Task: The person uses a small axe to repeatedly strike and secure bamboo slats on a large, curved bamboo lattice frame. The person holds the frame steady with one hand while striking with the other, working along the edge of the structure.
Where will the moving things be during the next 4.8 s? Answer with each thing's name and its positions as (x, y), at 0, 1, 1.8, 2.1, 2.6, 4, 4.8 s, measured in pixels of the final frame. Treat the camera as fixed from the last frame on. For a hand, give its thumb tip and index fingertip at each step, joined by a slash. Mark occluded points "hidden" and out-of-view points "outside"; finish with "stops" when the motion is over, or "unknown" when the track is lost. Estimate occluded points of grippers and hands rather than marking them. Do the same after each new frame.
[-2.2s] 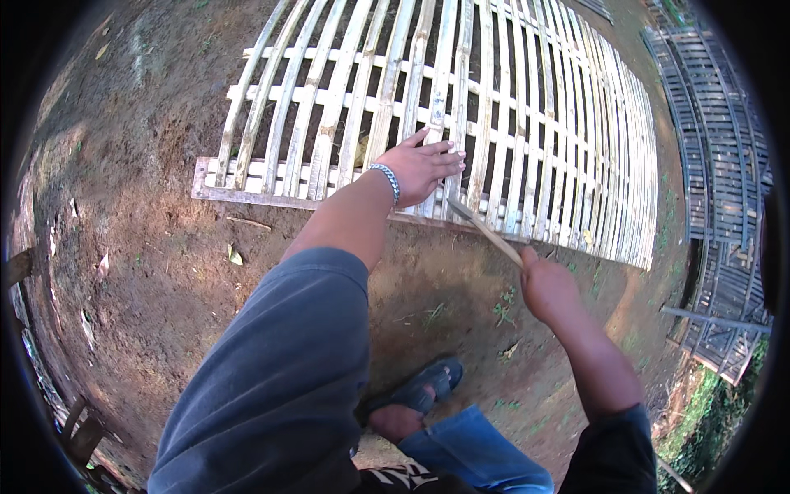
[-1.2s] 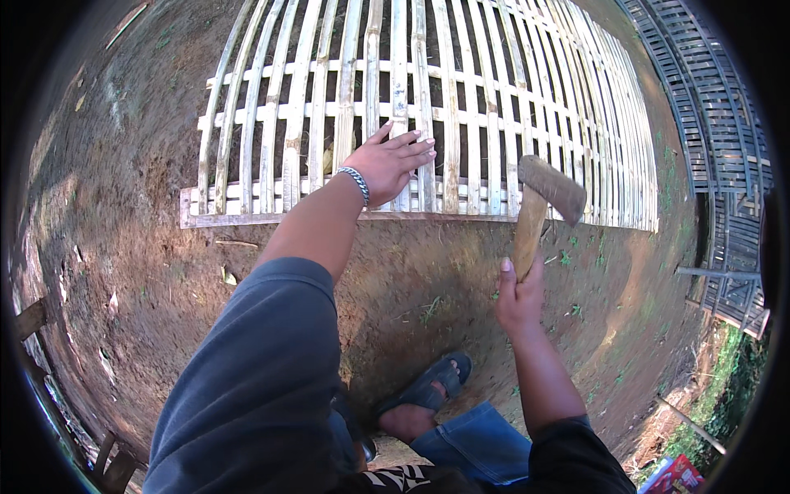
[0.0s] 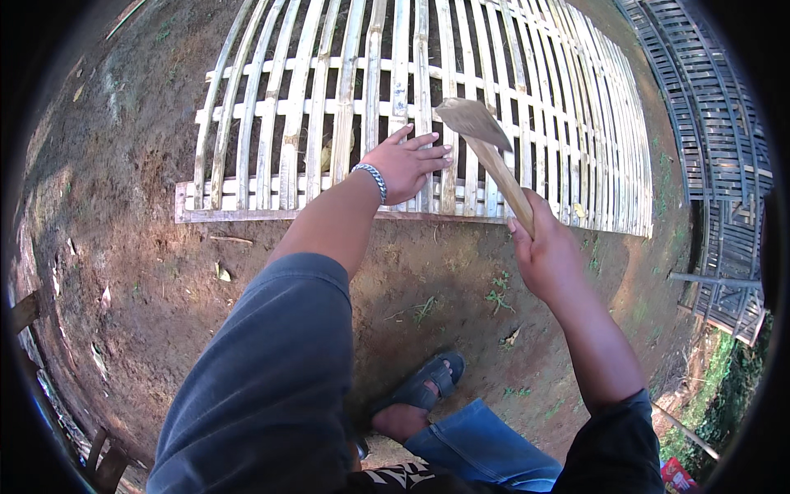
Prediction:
small axe with wooden handle: (491, 158) (513, 206) (527, 221) (530, 190) (500, 225) (513, 235) (496, 250)
right hand: (515, 223)/(520, 194) (504, 251)/(515, 231) (514, 271)/(527, 256) (521, 236)/(535, 213) (527, 264)/(530, 242) (505, 277)/(517, 257) (493, 290)/(508, 276)

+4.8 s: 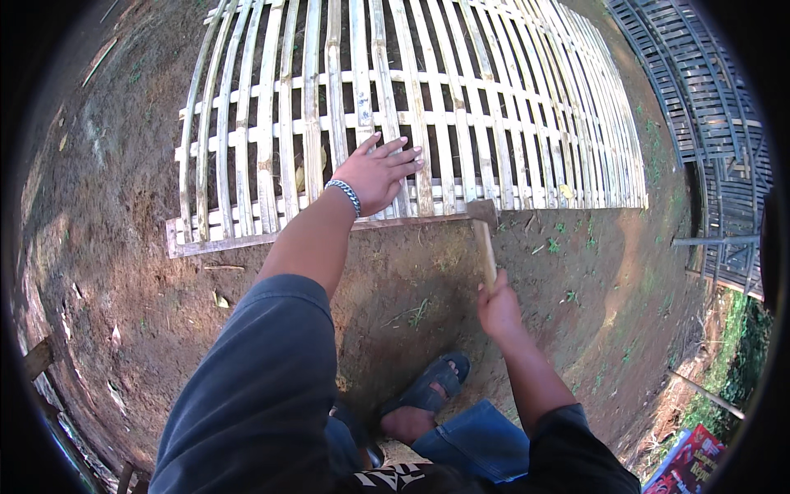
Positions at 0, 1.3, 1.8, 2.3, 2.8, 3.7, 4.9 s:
small axe with wooden handle: (484, 241) (563, 319) (444, 277) (470, 285) (514, 224) (504, 199) (499, 207)
left hand: (399, 181)/(419, 160) (377, 285)/(367, 271) (363, 309)/(353, 318) (456, 244)/(440, 237) (452, 171)/(463, 146) (459, 172)/(466, 149) (461, 172)/(467, 150)
right hand: (486, 282)/(500, 266) (566, 364)/(577, 345) (485, 294)/(475, 276) (511, 304)/(498, 285) (542, 260)/(536, 236) (535, 243)/(533, 222) (521, 249)/(524, 228)

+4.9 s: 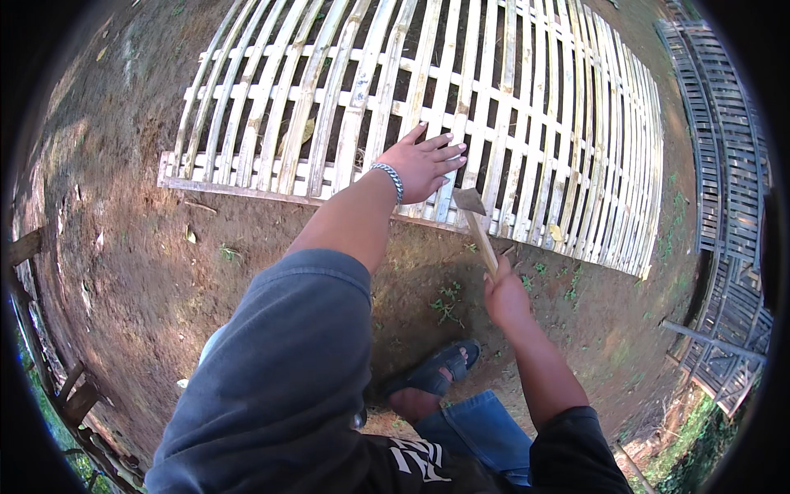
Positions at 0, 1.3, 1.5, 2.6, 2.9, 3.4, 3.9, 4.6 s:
small axe with wooden handle: (478, 227) (474, 250) (464, 256) (476, 263) (502, 237) (498, 238) (504, 232) (497, 221)
right hand: (487, 278)/(497, 258) (445, 294)/(460, 291) (437, 297)/(450, 290) (462, 288)/(469, 274) (476, 271)/(485, 257) (486, 285)/(498, 272) (501, 276)/(514, 254) (499, 273)/(510, 250)

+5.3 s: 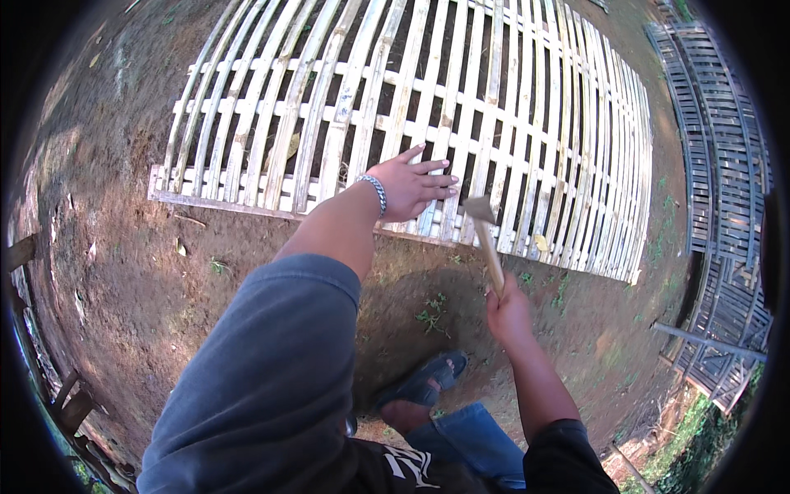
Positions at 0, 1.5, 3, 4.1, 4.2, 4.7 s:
small axe with wooden handle: (485, 241) (489, 264) (515, 248) (520, 293) (516, 296) (518, 314)
right hand: (489, 289)/(499, 273) (473, 300)/(485, 282) (494, 291)/(507, 279) (507, 328)/(524, 313) (506, 331)/(523, 316) (447, 251)/(471, 238)

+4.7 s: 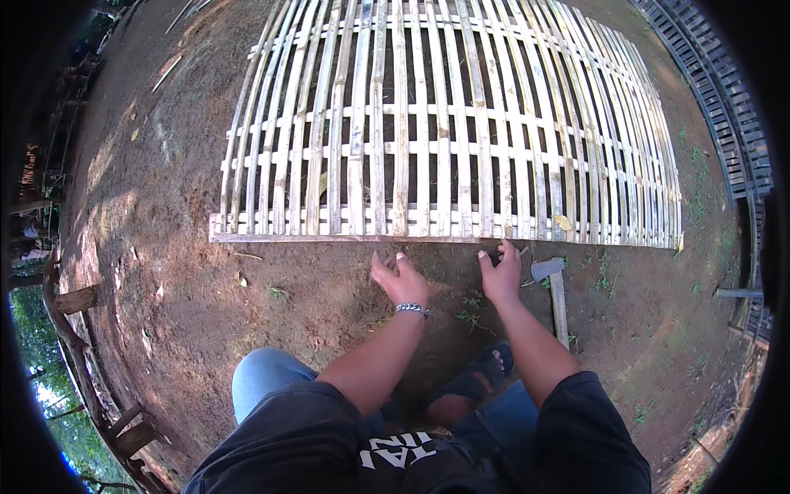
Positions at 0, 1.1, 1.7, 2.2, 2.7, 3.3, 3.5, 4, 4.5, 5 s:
bamboo lattice panel: (444, 117) (478, 127) (483, 137) (480, 130) (474, 132) (471, 134) (471, 133) (469, 134) (462, 132) (459, 130)
reddish wooden plank: (339, 240) (406, 240) (521, 254) (555, 249) (525, 249) (560, 246) (559, 246) (551, 246) (564, 247) (564, 247)
left hand: (400, 249)/(376, 245) (360, 209)/(376, 215) (361, 209)/(373, 214) (360, 206)/(373, 210) (360, 206)/(374, 209) (361, 206)/(375, 204) (360, 206)/(373, 207) (362, 206)/(375, 213) (365, 207)/(376, 226) (456, 222)/(447, 185)
right hand: (481, 254)/(502, 239) (421, 232)/(434, 205) (598, 266)/(605, 245) (518, 253)/(525, 229) (536, 237)/(536, 227) (538, 245)/(536, 238) (539, 241)/(537, 235) (538, 249)/(540, 237) (547, 287)/(562, 257) (549, 329)/(563, 312)

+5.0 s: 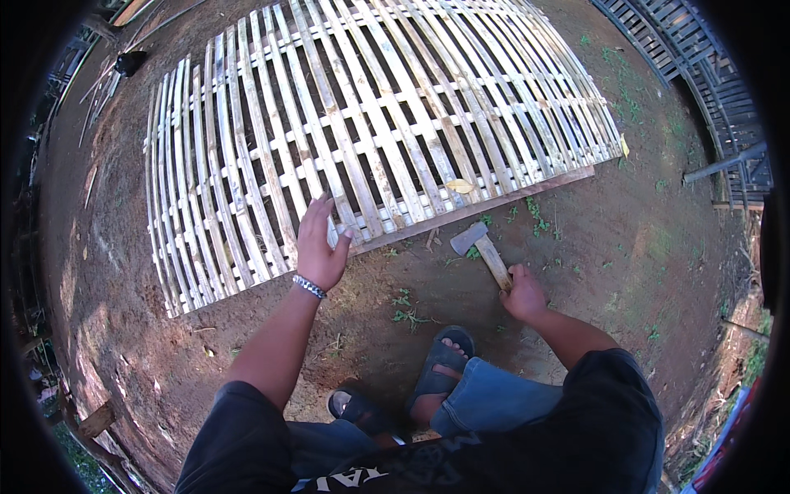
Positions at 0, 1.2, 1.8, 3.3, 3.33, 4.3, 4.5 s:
small axe with wooden handle: (488, 253) (399, 251) (400, 249) (395, 231) (387, 226) (382, 255) (389, 230)
right hand: (503, 293)/(512, 271) (439, 294)/(443, 270) (442, 291)/(447, 272) (448, 266)/(452, 245) (445, 266)/(448, 243) (442, 281)/(441, 257) (449, 275)/(453, 252)

